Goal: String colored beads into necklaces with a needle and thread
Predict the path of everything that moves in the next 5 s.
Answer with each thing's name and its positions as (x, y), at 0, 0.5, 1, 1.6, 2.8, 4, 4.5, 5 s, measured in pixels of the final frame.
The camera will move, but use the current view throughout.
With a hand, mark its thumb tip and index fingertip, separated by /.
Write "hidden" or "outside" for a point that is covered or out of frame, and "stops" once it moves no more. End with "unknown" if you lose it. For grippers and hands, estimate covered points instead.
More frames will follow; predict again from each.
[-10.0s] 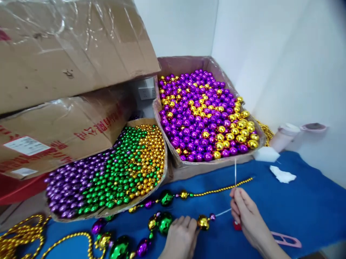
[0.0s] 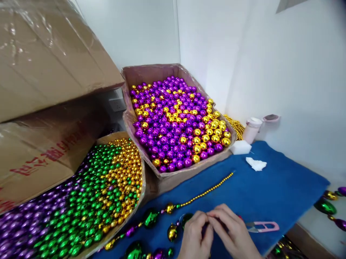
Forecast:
multicolored bead necklace: (159, 230) (168, 212) (190, 210) (180, 222) (187, 246) (174, 233) (179, 230) (172, 231)
long metal needle: hidden (249, 183) (249, 191) (266, 195) stops
left hand: (213, 223)/(218, 229) (204, 216)/(202, 225) (196, 196)/(197, 205) (189, 195)/(186, 203) (193, 212)/(192, 217) (181, 210)/(179, 212) (176, 218)/(187, 216) (180, 207)/(178, 210)
right hand: (215, 220)/(210, 222) (262, 170)/(261, 179) (234, 173)/(232, 170) (218, 215)/(195, 202) (158, 199)/(155, 198) (187, 218)/(187, 223) (179, 202)/(172, 213) (186, 220)/(187, 224)

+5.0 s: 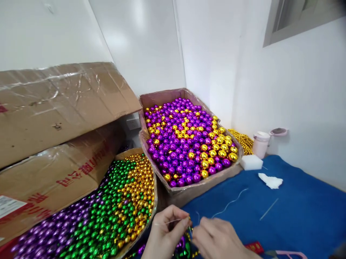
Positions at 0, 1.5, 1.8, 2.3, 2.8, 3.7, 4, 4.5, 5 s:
multicolored bead necklace: (184, 245) (179, 245) (178, 243) (182, 236) (169, 239) (161, 253) (176, 246) (193, 240) (192, 236)
left hand: (190, 219)/(188, 223) (156, 227)/(161, 238) (161, 212)/(166, 224) (164, 212)/(170, 223) (165, 186)/(168, 202) (131, 200)/(130, 227) (161, 216)/(163, 240) (182, 209)/(184, 227) (178, 208)/(180, 224)
right hand: (197, 235)/(199, 241) (219, 201)/(218, 207) (209, 180)/(208, 182) (204, 215)/(195, 209) (197, 197)/(207, 204) (200, 204)/(220, 213) (204, 205)/(221, 216) (212, 208)/(217, 218) (211, 192)/(213, 197)

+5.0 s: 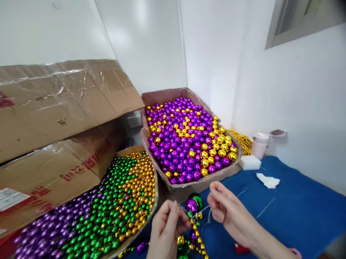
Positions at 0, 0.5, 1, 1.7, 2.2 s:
multicolored bead necklace: (192, 229) (191, 227) (196, 229) (191, 226) (195, 236)
left hand: (179, 202)/(181, 217) (183, 209)/(186, 223) (186, 202)/(188, 216) (193, 208)/(190, 226) (189, 210)/(189, 226)
right hand: (211, 188)/(213, 193) (205, 209)/(213, 221) (204, 228)/(198, 216) (201, 208)/(193, 199) unknown

